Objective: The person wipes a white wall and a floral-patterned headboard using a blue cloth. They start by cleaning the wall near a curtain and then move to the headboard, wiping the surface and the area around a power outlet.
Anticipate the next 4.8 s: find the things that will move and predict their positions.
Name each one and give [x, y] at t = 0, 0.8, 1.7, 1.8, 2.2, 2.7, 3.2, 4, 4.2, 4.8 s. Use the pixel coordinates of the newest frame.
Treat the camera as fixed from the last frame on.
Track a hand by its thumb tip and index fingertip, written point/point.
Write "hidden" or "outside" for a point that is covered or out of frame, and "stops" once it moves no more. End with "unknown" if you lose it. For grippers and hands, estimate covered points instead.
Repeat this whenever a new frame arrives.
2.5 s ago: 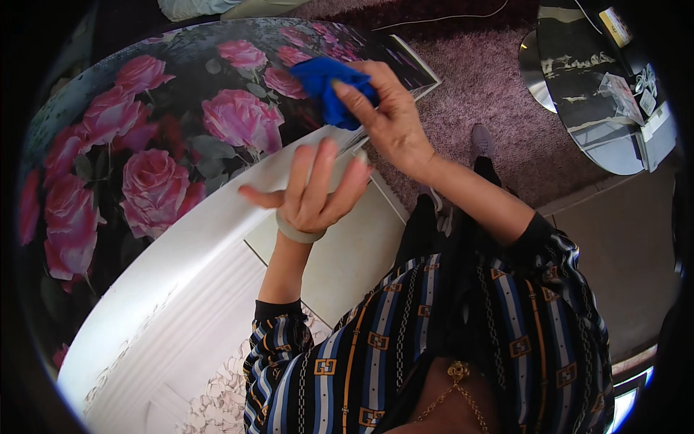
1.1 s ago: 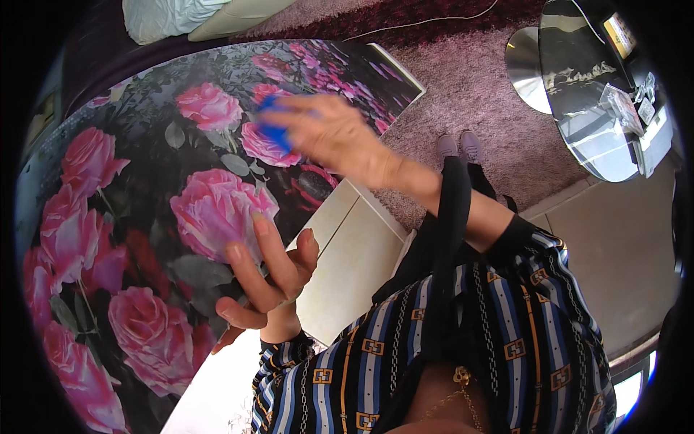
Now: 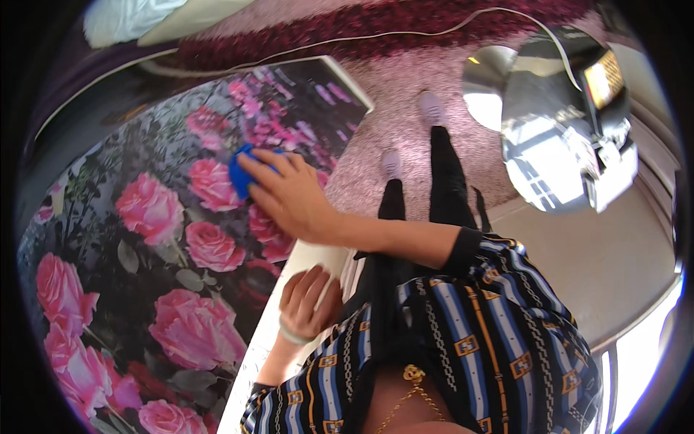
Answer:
blue cloth: [249, 170] [210, 135] [294, 107] [235, 119] [266, 59] [255, 91] [274, 174] [312, 87] [312, 90] [315, 78]
left hand: [333, 288]/[330, 278] [283, 238]/[299, 218] [289, 236]/[310, 221] [292, 235]/[311, 219] [294, 231]/[312, 214] [295, 235]/[310, 217] [296, 229]/[314, 215] [349, 207]/[339, 191] [350, 202]/[344, 188] [302, 232]/[326, 220]
right hand: [258, 192]/[247, 159] [222, 153]/[208, 123] [277, 124]/[278, 107] [235, 149]/[226, 128] [259, 73]/[257, 65] [264, 119]/[252, 99] [285, 187]/[279, 169] [317, 103]/[312, 94] [314, 103]/[310, 93] [316, 87]/[312, 79]

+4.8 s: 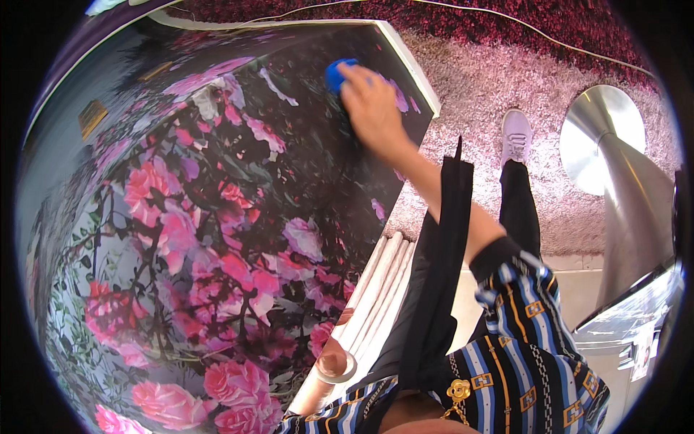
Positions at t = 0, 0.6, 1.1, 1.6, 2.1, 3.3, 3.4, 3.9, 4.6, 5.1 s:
blue cloth: [340, 75] [377, 60] [392, 57] [350, 74] [228, 325] hidden hidden hidden hidden hidden
left hand: [305, 365]/[345, 316] [298, 375]/[328, 339] [300, 374]/[330, 346] [300, 367]/[334, 338] [317, 352]/[339, 309] [308, 353]/[308, 313] [303, 360]/[302, 318] [303, 382]/[298, 343] [374, 342]/[372, 338] unknown
right hand: [342, 93]/[336, 74] [373, 66]/[373, 55] [391, 65]/[394, 54] [360, 94]/[360, 75] [247, 340]/[206, 328] unknown

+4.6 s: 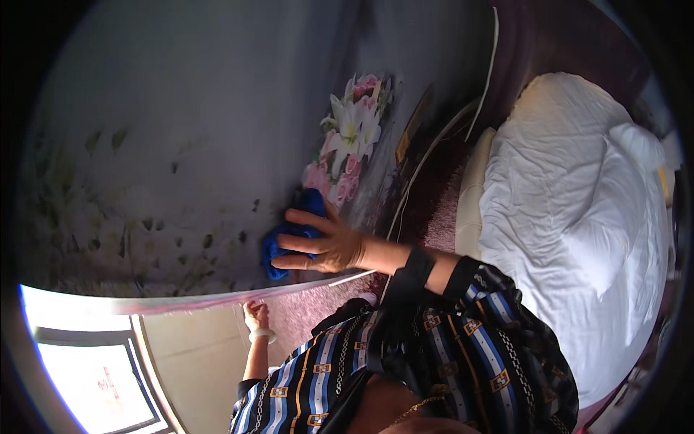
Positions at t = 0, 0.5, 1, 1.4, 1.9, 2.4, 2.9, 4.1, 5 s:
blue cloth: [293, 233] [264, 206] [258, 192] [309, 222] [270, 280] [276, 333] hidden [311, 268] [273, 275]
left hand: [267, 304]/[261, 299] [375, 303]/[369, 290] [323, 283]/[300, 269] [325, 259]/[298, 249] [291, 305]/[264, 314] [281, 351]/[268, 352] [249, 336]/[230, 343] [316, 277]/[303, 278] [274, 296]/[267, 289]
right hand: [293, 260]/[273, 262] [291, 222]/[260, 238] [285, 215]/[248, 223] [317, 254]/[295, 255] [303, 297]/[282, 320] [308, 322]/[296, 336] [270, 301]/[253, 334] [331, 254]/[316, 270] [310, 258]/[288, 278]

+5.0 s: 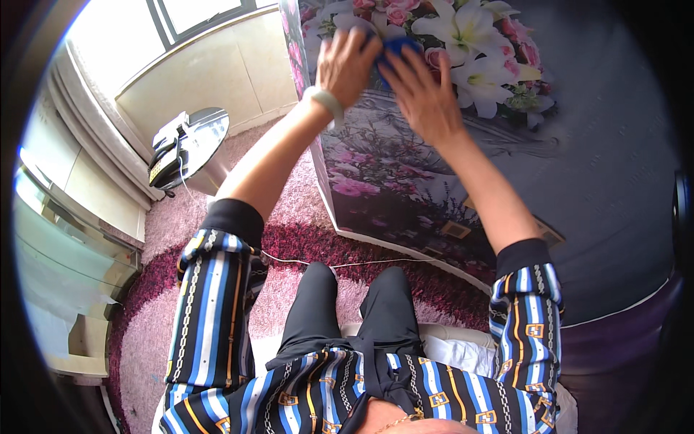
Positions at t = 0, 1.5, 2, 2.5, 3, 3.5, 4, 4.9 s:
blue cloth: [390, 54] [500, 29] [451, 102] [393, 75] outside [432, 43] [447, 100] [504, 64]
left hand: [366, 58]/[378, 47] [495, 60]/[518, 31] [448, 127]/[473, 102] [398, 101]/[410, 71] [369, 31]/outside [436, 67]/[461, 45] [419, 105]/[453, 99] [468, 65]/[498, 52]
right hand: [402, 96]/[387, 68] [505, 82]/[508, 60] [469, 141]/[470, 123] [417, 117]/[415, 92] [379, 44]/[373, 18] [468, 85]/[458, 70] [472, 135]/[470, 131] [531, 95]/[526, 75]

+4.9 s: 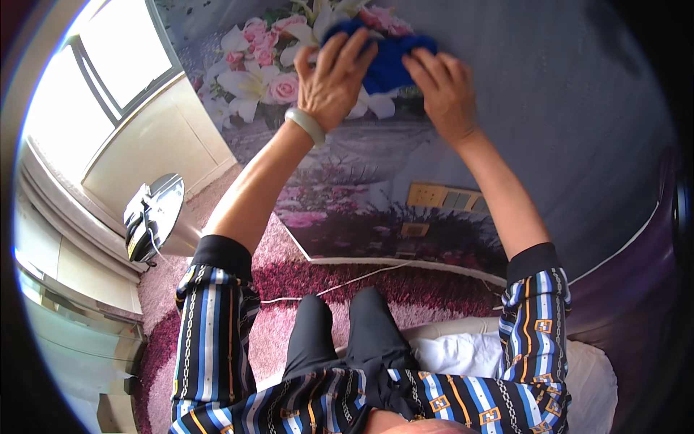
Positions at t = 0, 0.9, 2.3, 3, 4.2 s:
blue cloth: [382, 59] [480, 36] [539, 68] [558, 117] [552, 142]
left hand: [348, 75]/[371, 50] [480, 70]/[498, 37] [534, 101]/[558, 78] [536, 137]/[562, 117] [546, 99]/[560, 73]
right hand: [423, 77]/[407, 60] [503, 83]/[504, 54] [550, 111]/[560, 85] [549, 137]/[573, 124] [550, 150]/[557, 138]

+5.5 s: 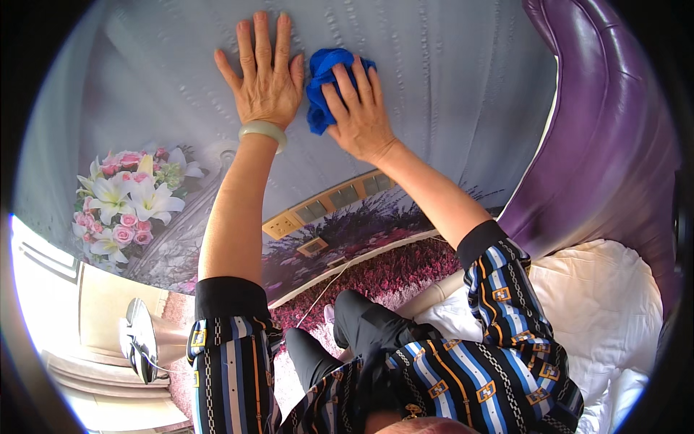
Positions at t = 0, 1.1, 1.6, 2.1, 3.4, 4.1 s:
blue cloth: [336, 87] [498, 121] [531, 94] [422, 99] [275, 135] [249, 159]
right hand: [331, 120]/[330, 80] [481, 111]/[501, 115] [509, 96]/[526, 95] [409, 114]/[429, 95] [303, 139]/[272, 134] [274, 157]/[242, 159]

